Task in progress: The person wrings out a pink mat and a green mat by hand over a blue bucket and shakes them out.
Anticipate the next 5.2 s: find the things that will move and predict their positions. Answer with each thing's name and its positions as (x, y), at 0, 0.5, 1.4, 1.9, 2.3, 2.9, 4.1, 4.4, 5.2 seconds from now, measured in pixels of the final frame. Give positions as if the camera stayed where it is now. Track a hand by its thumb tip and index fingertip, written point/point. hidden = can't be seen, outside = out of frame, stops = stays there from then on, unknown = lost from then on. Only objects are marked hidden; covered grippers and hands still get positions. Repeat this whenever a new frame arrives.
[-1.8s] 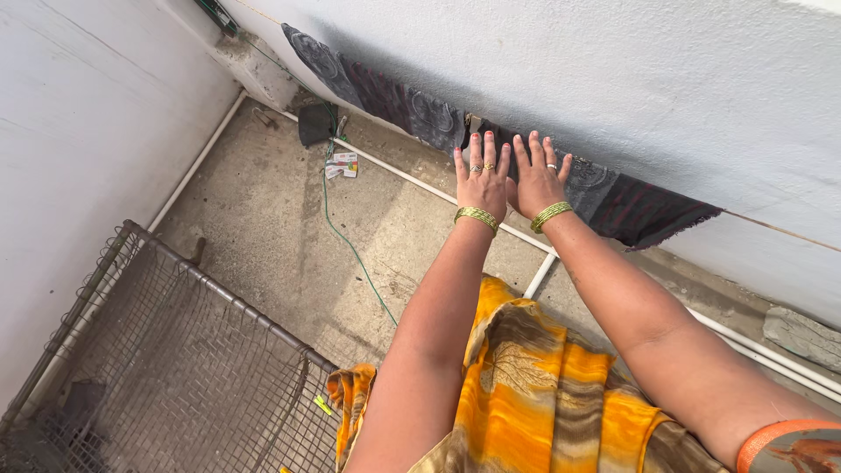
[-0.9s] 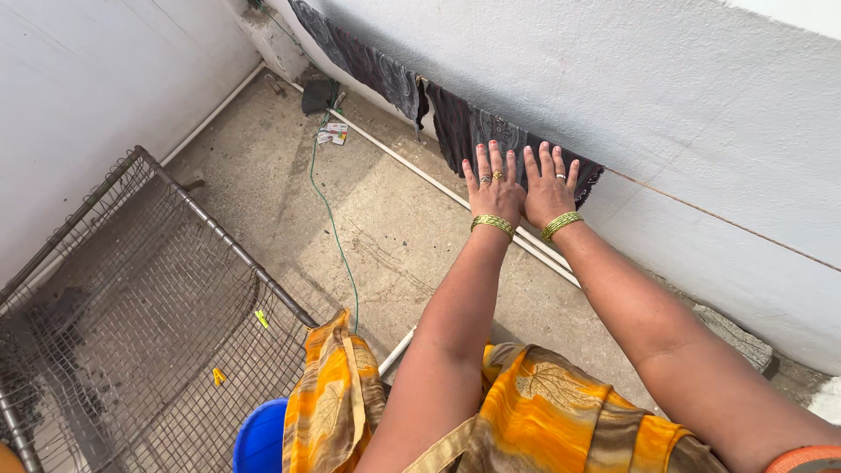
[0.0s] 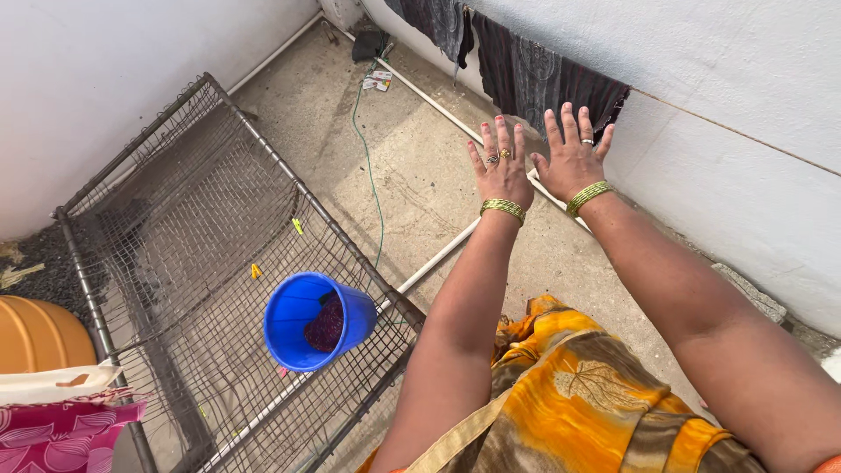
pink woven mat: (325, 325) (325, 325) (325, 325) (325, 325) (325, 325) (325, 325) (338, 330) (333, 332) (237, 352)
left hand: (523, 164)/(517, 122) (516, 228)/(501, 187) (396, 408)/(369, 365) (352, 417)/(322, 383) (330, 366)/(311, 330) (306, 357)/(291, 324) (284, 374)/(281, 339) (280, 382)/(275, 346) (252, 327)/(255, 309)
right hand: (534, 158)/(551, 112) (528, 217)/(541, 174) (409, 359)/(421, 314) (352, 388)/(357, 345) (335, 334)/(338, 293) (323, 329)/(317, 293) (355, 333)/(351, 319) (353, 318)/(349, 307) (264, 362)/(232, 358)

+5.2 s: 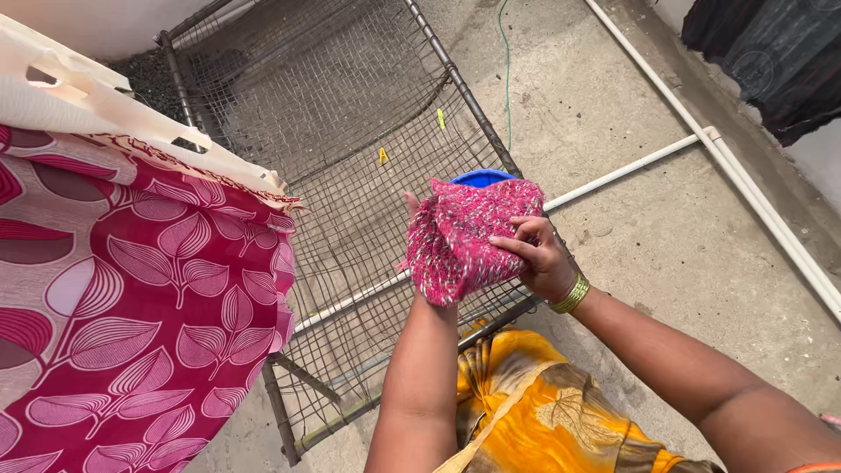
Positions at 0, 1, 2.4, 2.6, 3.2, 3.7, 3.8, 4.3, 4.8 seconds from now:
pink woven mat: (470, 236) (533, 202) (256, 81) (271, 58) outside outside outside outside (703, 35)
left hand: (470, 214)/(461, 196) (543, 264)/(550, 221) (138, 79)/(143, 58) (139, 70)/(133, 46) outside outside outside outside outside
right hand: (515, 253)/(494, 240) (550, 205)/(552, 159) outside outside outside outside outside outside outside

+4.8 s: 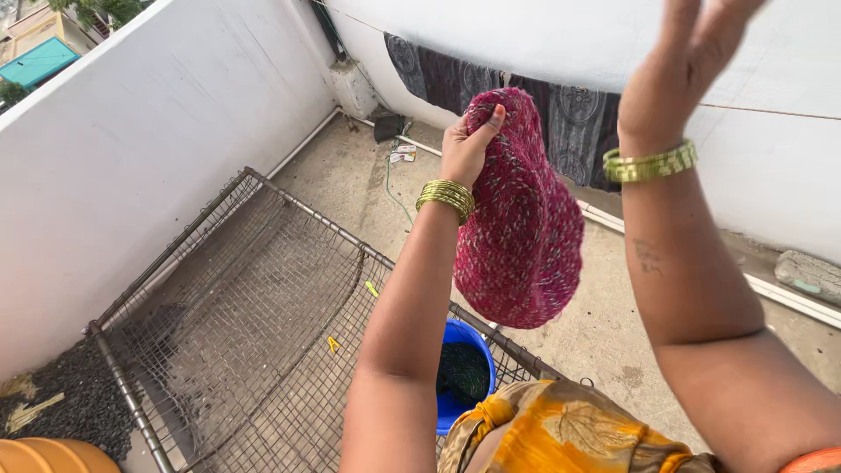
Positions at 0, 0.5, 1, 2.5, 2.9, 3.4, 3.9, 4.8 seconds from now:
pink woven mat: (518, 213) (507, 159) (478, 176) (529, 130) (492, 192) (502, 177) (497, 186) (505, 158)
left hand: (499, 113)/(503, 114) (492, 84)/(496, 92) (390, 116)/(373, 115) (497, 155)/(489, 130) (455, 132)/(480, 126) (452, 127)/(482, 127) (374, 102)/(363, 108) (450, 209)/(464, 192)
right hand: (654, 33)/(681, 3) (591, 123)/(636, 97) (550, 148)/(540, 149) (528, 42)/(526, 51) (560, 55)/(587, 1) (518, 177)/(505, 167) (531, 126)/(513, 133) (555, 75)/(548, 69)

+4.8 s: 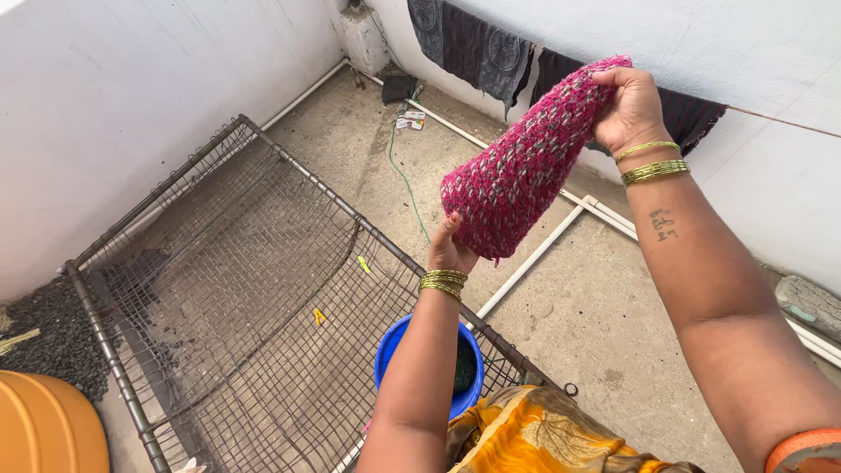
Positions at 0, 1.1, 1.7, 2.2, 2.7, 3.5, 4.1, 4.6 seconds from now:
pink woven mat: (528, 160) (481, 191) (510, 224) (548, 198) (541, 204) (541, 206) (483, 168) (452, 188)
left hand: (459, 213)/(476, 191) (459, 167)/(467, 164) (450, 152)/(437, 151) (529, 169)/(520, 139) (486, 141)/(483, 144) (421, 191)/(410, 203) (480, 109)/(481, 85) (425, 158)/(428, 132)
right hand: (600, 70)/(592, 61) (509, 234)/(517, 203) (543, 184)/(532, 172) (600, 129)/(552, 129) (580, 139)/(549, 137) (585, 137)/(555, 139) (529, 200)/(519, 171) (488, 195)/(480, 167)

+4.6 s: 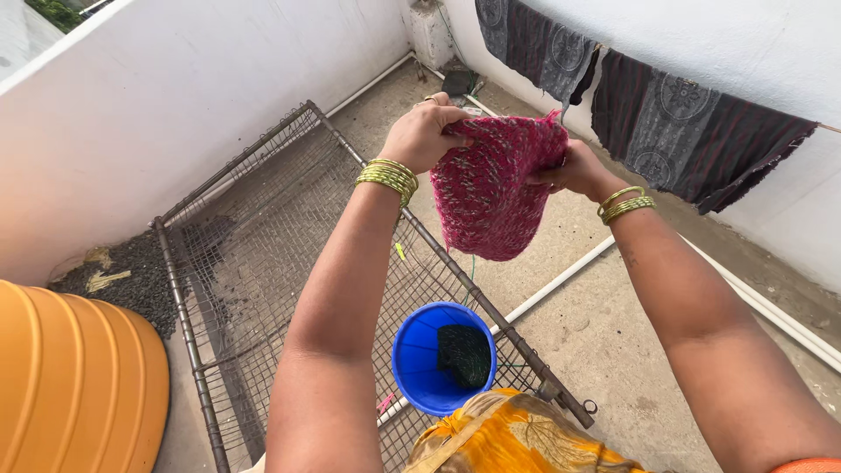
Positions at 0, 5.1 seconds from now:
pink woven mat: (493, 181) outside
left hand: (468, 148)/(475, 122) outside

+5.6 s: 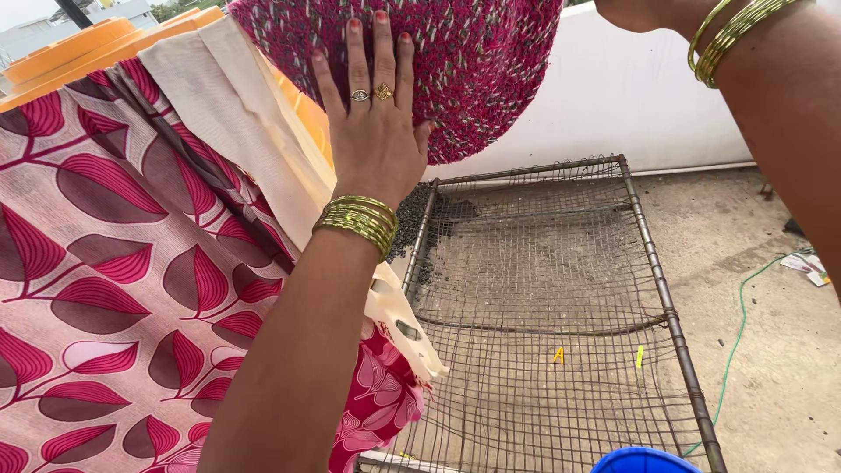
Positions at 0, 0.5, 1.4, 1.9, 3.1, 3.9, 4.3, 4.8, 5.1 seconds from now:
pink woven mat: (427, 59) (386, 72) (386, 72) (386, 72) hidden hidden hidden hidden hidden
left hand: (425, 121)/(404, 33) (536, 159)/(564, 65) outside outside outside outside outside outside outside

